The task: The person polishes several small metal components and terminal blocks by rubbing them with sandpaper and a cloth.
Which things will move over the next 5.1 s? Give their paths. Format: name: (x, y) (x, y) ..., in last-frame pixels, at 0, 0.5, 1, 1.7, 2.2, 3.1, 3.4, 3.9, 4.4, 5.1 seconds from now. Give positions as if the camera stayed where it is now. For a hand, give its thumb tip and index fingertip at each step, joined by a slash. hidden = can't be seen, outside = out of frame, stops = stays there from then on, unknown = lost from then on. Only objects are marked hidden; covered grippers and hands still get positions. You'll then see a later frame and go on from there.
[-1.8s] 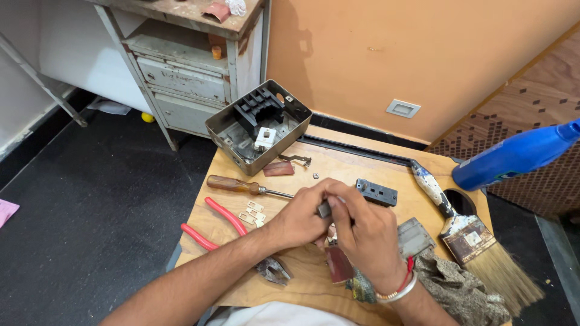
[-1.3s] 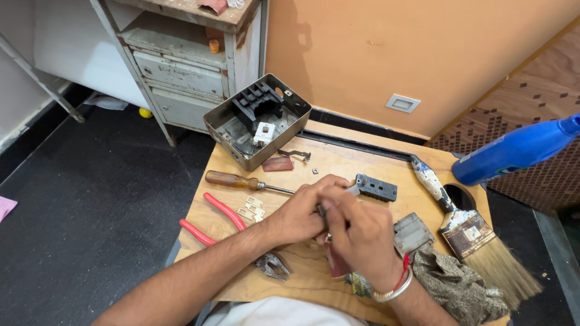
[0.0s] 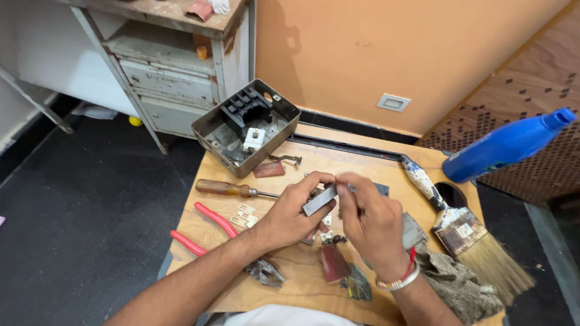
left hand: (328, 209)/(335, 187) (337, 205)/(343, 179) (333, 204)/(340, 179) (334, 206)/(341, 181) (335, 206)/(337, 183) (325, 211)/(339, 183) (323, 213)/(336, 180) (328, 211)/(335, 188) (329, 211)/(338, 185) (330, 210)/(337, 181)
right hand: (340, 186)/(339, 175) (331, 189)/(330, 178) (328, 199)/(326, 189) (332, 187)/(332, 178) (330, 204)/(327, 196) (327, 204)/(325, 195) (328, 204)/(324, 196) (332, 192)/(329, 179) (335, 199)/(331, 192) (329, 210)/(326, 201)

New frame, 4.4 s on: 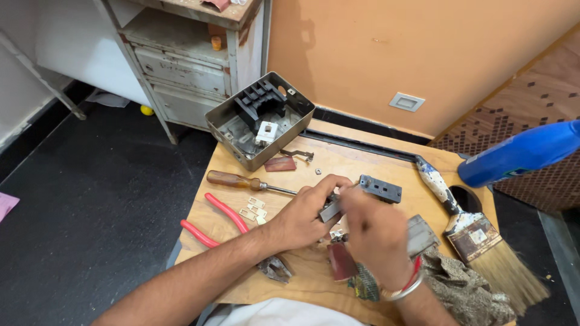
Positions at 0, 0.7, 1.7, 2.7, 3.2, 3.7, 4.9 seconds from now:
grey metal core block: (333, 209) (337, 200) (342, 201) (345, 197) (344, 195) (331, 182) (332, 200)
folded red sandpaper strip: hidden hidden hidden hidden hidden (379, 186) (340, 189)
left hand: (338, 214)/(348, 189) (338, 213)/(348, 184) (337, 214)/(348, 184) (339, 219)/(347, 187) (339, 219)/(346, 181) (341, 208)/(337, 167) (339, 212)/(333, 187)
right hand: (346, 203)/(342, 195) (339, 213)/(337, 204) (335, 217)/(335, 205) (327, 219)/(322, 207) (320, 217)/(319, 200) (388, 189)/(370, 184) (343, 200)/(347, 196)

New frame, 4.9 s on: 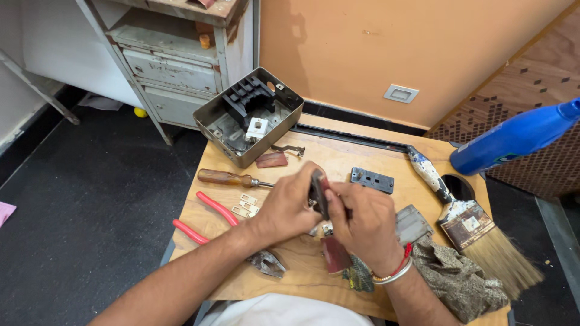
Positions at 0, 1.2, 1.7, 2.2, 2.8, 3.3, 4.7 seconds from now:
grey metal core block: (319, 194) (312, 186) (307, 180) (320, 195) (317, 170) (315, 188) (324, 197)
folded red sandpaper strip: (324, 183) (318, 187) (317, 190) (326, 188) (354, 173) (334, 183) (336, 176)
left hand: (327, 206)/(319, 181) (321, 198)/(321, 172) (322, 191)/(315, 168) (331, 205)/(322, 187) (323, 190)/(314, 166) (330, 195)/(326, 179) (326, 201)/(335, 180)
right hand: (328, 193)/(332, 189) (322, 195)/(328, 190) (323, 197)/(329, 191) (330, 194)/(335, 191) (361, 179)/(362, 177) (335, 193)/(342, 189) (339, 186)/(343, 179)

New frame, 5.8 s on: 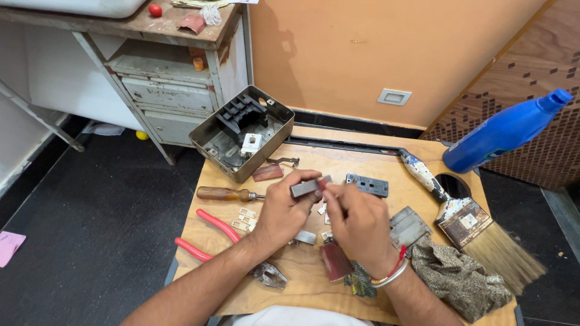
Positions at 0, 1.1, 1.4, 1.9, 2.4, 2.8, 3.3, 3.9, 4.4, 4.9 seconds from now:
grey metal core block: (309, 187) (324, 196) (308, 201) (309, 193) (312, 191) (314, 196) (310, 207) (308, 189) (311, 204) (319, 198)
folded red sandpaper strip: (323, 185) (311, 194) (318, 192) (323, 190) (324, 188) (326, 186) (312, 193) (326, 183) (313, 191) (369, 154)
left hand: (317, 192)/(320, 177) (317, 210)/(325, 194) (311, 206)/(317, 190) (317, 201)/(318, 186) (319, 195)/(321, 179) (323, 198)/(324, 182) (322, 206)/(329, 190) (321, 193)/(321, 180) (321, 203)/(328, 186) (328, 204)/(330, 187)
right hand: (324, 192)/(330, 189) (316, 204)/(321, 198) (322, 200)/(325, 194) (327, 196)/(331, 191) (327, 195)/(332, 191) (329, 193)/(335, 190) (318, 202)/(323, 198) (327, 193)/(332, 190) (318, 202)/(324, 198) (372, 156)/(373, 158)

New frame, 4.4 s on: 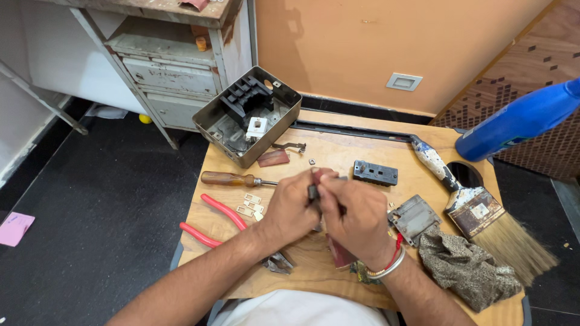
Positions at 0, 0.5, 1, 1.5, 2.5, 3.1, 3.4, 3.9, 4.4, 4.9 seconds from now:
grey metal core block: (314, 190) (323, 184) (311, 177) (313, 177) (322, 191) (320, 193) (317, 194) (317, 191) (318, 186) (315, 190)
folded red sandpaper strip: (317, 177) (375, 139) (379, 155) (372, 165) (351, 156) (345, 164) (335, 173) (339, 166) (372, 155) (332, 174)
left hand: (324, 190)/(332, 172) (332, 190)/(335, 173) (328, 183)/(324, 164) (327, 181)/(322, 162) (320, 193)/(319, 177) (319, 193)/(320, 177) (318, 192)/(320, 175) (322, 192)/(322, 178) (330, 195)/(321, 183) (328, 193)/(327, 183)
right hand: (322, 187)/(328, 183) (379, 141)/(380, 143) (389, 157)/(371, 158) (382, 168)/(366, 169) (350, 167)/(353, 167) (349, 171)/(352, 171) (341, 178)/(347, 176) (345, 170)/(348, 172) (383, 160)/(381, 165) (336, 180)/(340, 181)

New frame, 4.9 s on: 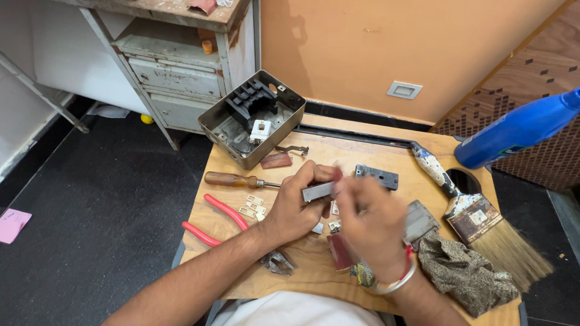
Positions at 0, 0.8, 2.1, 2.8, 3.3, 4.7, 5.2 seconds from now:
folded red sandpaper strip: (338, 176) (327, 175) (322, 182) (321, 182) (330, 175) (322, 176) (348, 165)
left hand: (332, 195)/(332, 185) (330, 195)/(324, 181) (329, 197)/(324, 178) (325, 190)/(321, 177) (325, 188)/(322, 174) (328, 180)/(319, 175) (325, 189)/(321, 176)
right hand: (342, 181)/(345, 183) (325, 189)/(331, 190) (327, 189)/(333, 190) (323, 195)/(326, 194) (336, 183)/(339, 187) (321, 191)/(325, 194) (349, 168)/(351, 172)

